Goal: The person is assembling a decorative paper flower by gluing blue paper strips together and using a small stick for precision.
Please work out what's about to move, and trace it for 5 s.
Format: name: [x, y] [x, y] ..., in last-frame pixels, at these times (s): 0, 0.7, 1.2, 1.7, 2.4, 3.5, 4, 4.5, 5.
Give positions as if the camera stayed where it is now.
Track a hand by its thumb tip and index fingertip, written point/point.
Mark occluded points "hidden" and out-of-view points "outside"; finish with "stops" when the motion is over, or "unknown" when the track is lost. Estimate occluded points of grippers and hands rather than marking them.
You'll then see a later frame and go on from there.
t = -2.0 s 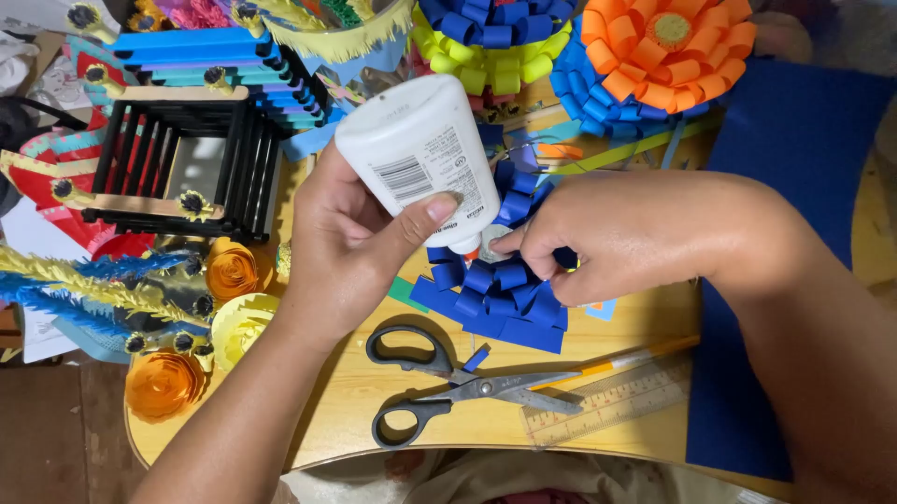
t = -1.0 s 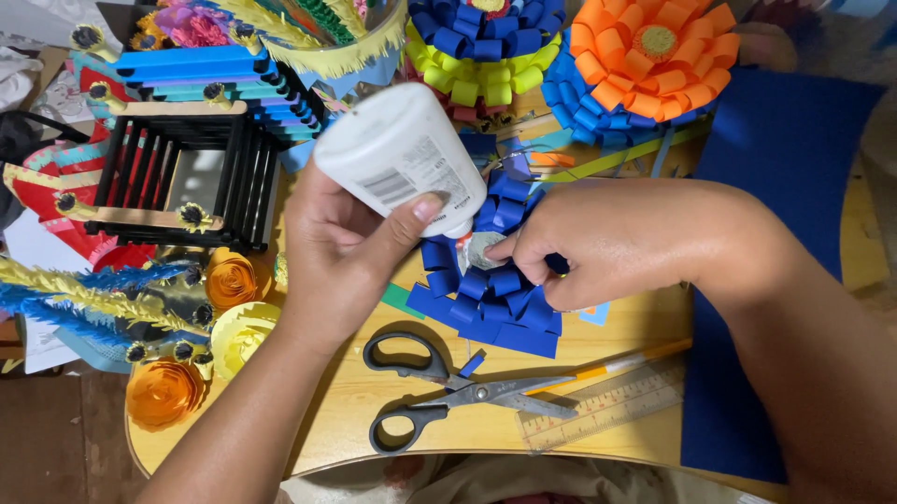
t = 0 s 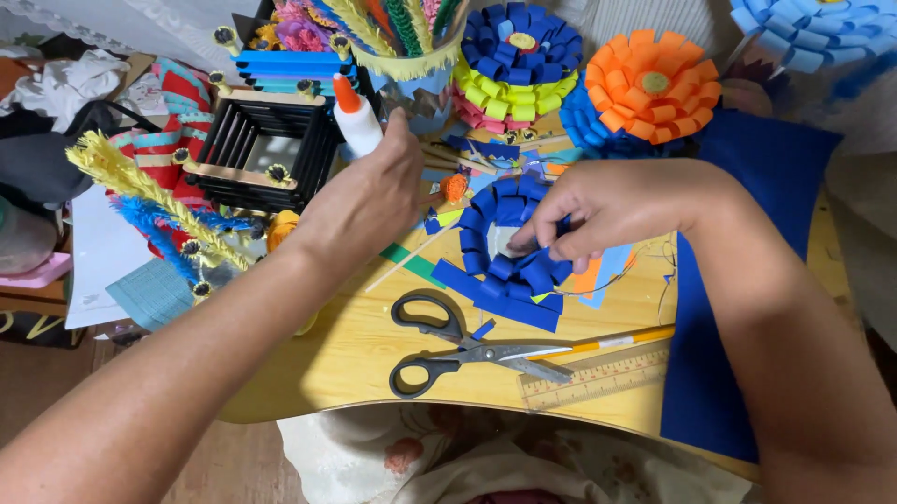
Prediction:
thin wooden stick: [412, 255] hidden hidden hidden hidden hidden hidden hidden [419, 200]
left hand: [371, 183]/[387, 160] [461, 184]/[453, 192] [507, 183]/[520, 145] [482, 213]/[496, 185] [476, 226]/[497, 204] [486, 210]/[484, 210] [486, 209]/[481, 214] [478, 213]/[496, 201] [403, 240]/[405, 246]
right hand: [555, 258]/[569, 267] [550, 177]/[549, 183] [541, 179]/[533, 180] [546, 190]/[531, 164] [528, 222]/[516, 174] [525, 219]/[523, 190] [518, 218]/[516, 175] [518, 220]/[505, 165] [518, 220]/[501, 174]

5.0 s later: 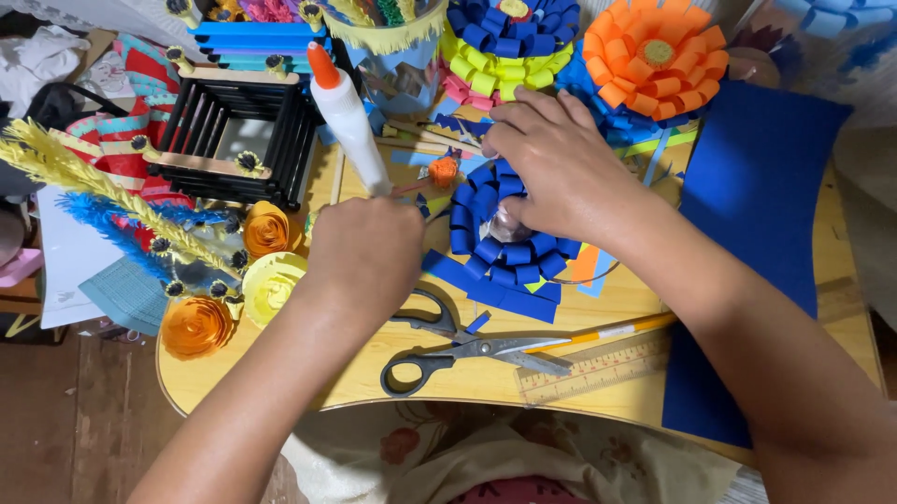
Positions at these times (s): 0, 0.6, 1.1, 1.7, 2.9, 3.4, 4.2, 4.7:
unfinished blue paper flower: [509, 224] [510, 226] [521, 231] [523, 231] [530, 233] [529, 232] stops
thin wooden stick: [405, 189] [469, 274] stops
left hand: [389, 233]/[392, 238] [356, 261]/[375, 252] [464, 212]/[468, 211] [473, 201]/[479, 200] [479, 202]/[500, 169] [479, 204]/[489, 190] [477, 200]/[480, 197] [479, 201]/[482, 196]
right hand: [512, 208]/[493, 159] [511, 208]/[483, 168] [513, 207]/[487, 160] [527, 211]/[502, 160] [535, 216]/[511, 161] [533, 211]/[519, 166] [526, 208]/[514, 164] [524, 194]/[520, 166]

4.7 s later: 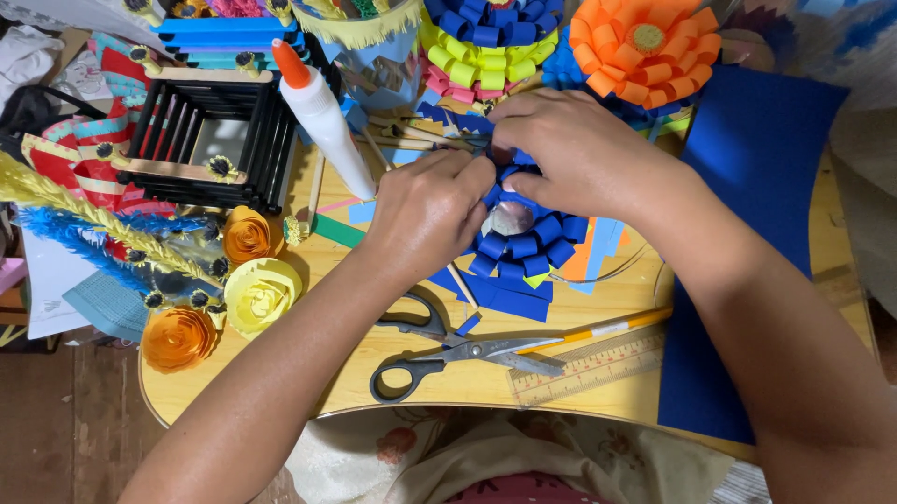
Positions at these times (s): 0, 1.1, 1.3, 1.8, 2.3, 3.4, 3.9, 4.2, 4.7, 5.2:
thin wooden stick: [454, 272] [454, 272] [454, 272] [454, 272] [448, 226] [486, 138] [493, 134] [474, 130] [475, 138] [461, 139]
left hand: [466, 196]/[468, 191] [486, 177]/[479, 188] [482, 178]/[480, 188] [413, 228]/[424, 238] [414, 208]/[413, 214] [483, 167]/[486, 157] [489, 167]/[486, 156] [478, 162]/[481, 150] [478, 167]/[484, 154] [471, 171]/[468, 163]
right hand: [512, 187]/[507, 159] [515, 198]/[506, 158] [515, 197]/[504, 157] [510, 198]/[502, 162] [512, 198]/[484, 141] [512, 204]/[482, 145] [515, 190]/[477, 155] [522, 195]/[494, 167] [519, 193]/[502, 175] [518, 185]/[500, 171]

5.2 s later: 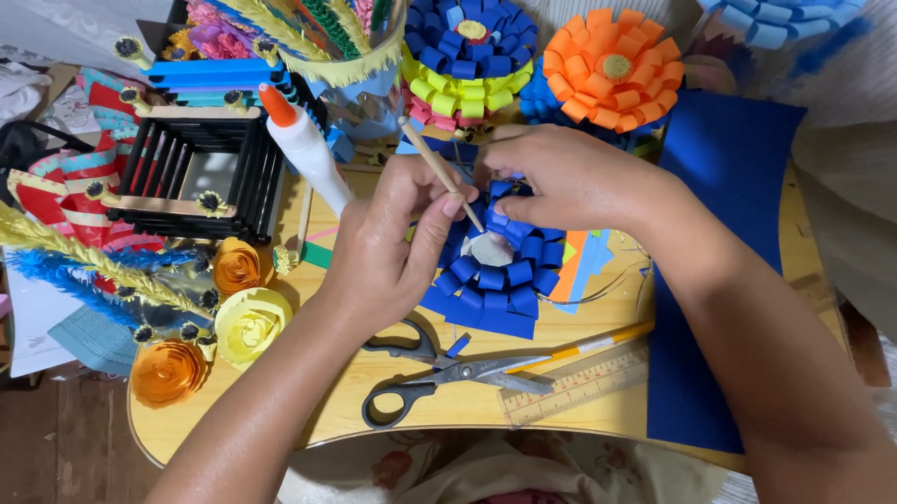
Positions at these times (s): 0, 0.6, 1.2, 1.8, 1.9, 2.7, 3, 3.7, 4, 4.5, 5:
thin wooden stick: [442, 174] [445, 185] [449, 190] [431, 179] [428, 177] [440, 183] [441, 183] [423, 180] [425, 184] [427, 185] [440, 192]
right hand: [501, 209]/[484, 197] [494, 225]/[474, 203] [497, 228]/[483, 204] [494, 219]/[469, 194] [493, 219]/[468, 194] [490, 227]/[465, 200] [496, 207]/[480, 186] [505, 182]/[493, 179] [500, 183]/[488, 185] [494, 199]/[480, 185] [496, 206]/[481, 194]

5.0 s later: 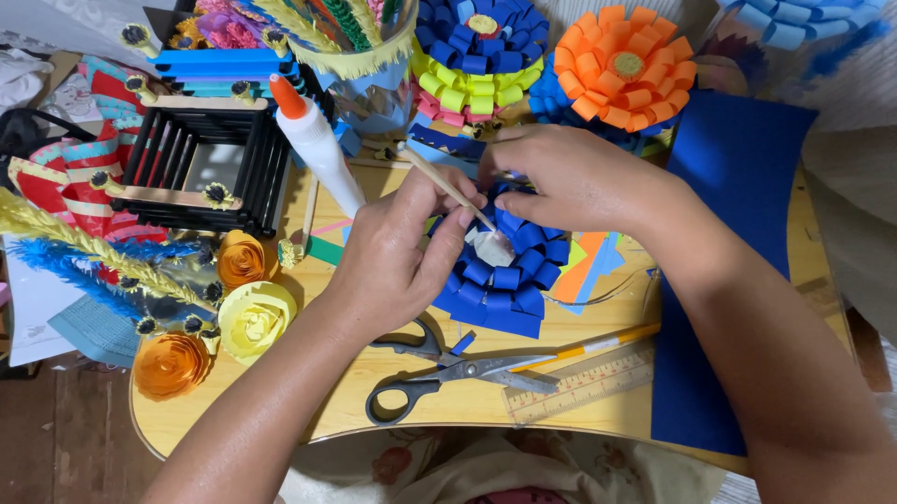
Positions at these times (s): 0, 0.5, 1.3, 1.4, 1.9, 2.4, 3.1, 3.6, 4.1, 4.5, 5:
unfinished blue paper flower: [496, 249] [497, 249] [496, 248] [497, 248] [495, 248] [495, 248] [495, 248] [491, 257] [493, 264] [492, 268] [495, 274]
thin wooden stick: [450, 189] [455, 194] [443, 183] [442, 183] [447, 129] [412, 211] [420, 231] stops
left hand: [463, 212]/[466, 205] [467, 214]/[475, 207] [457, 210]/[454, 206] [457, 209]/[457, 207] [389, 208]/[415, 199] [354, 265]/[367, 256] [357, 279]/[372, 261] [413, 283]/[411, 259] [403, 258]/[409, 252] [405, 248]/[420, 230] [394, 202]/[412, 204]
right hand: [504, 204]/[489, 192] [505, 205]/[489, 196] [504, 205]/[491, 192] [505, 205]/[492, 192] [507, 156]/[535, 176] [530, 155]/[556, 183] [522, 168]/[510, 173] [510, 193]/[492, 183] [519, 199]/[512, 193] [523, 197]/[490, 183] [525, 198]/[505, 191]

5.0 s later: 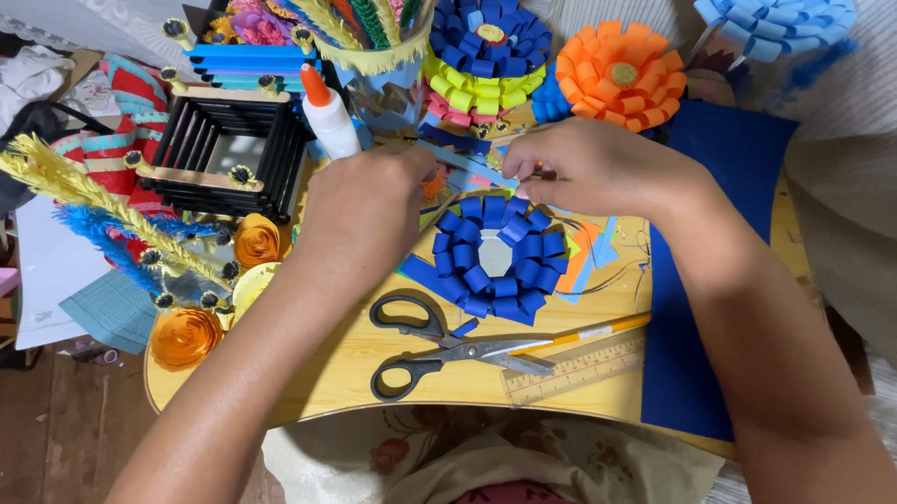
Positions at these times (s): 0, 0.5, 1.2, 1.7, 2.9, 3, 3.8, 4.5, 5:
unfinished blue paper flower: [498, 256] [496, 252] [517, 231] [522, 228] stops
blue paper strip: [428, 276] [428, 276] [441, 277] [451, 284] [456, 286] [455, 285] [455, 285] [448, 255] [439, 221]
left hand: [407, 183]/[423, 186] [445, 215]/[452, 203] [437, 291]/[450, 267] [439, 289]/[451, 282] [448, 297]/[467, 291] [448, 297]/[467, 289] [450, 296]/[469, 286] [463, 311]/[470, 297] [423, 227]/[448, 229]
right hand: [528, 185]/[510, 179] [516, 190]/[518, 182] [532, 182]/[525, 165] [538, 164]/[528, 159] [537, 159]/[522, 156] [536, 160]/[522, 158] [537, 157]/[528, 163] [536, 164]/[526, 162] [518, 167]/[496, 156]

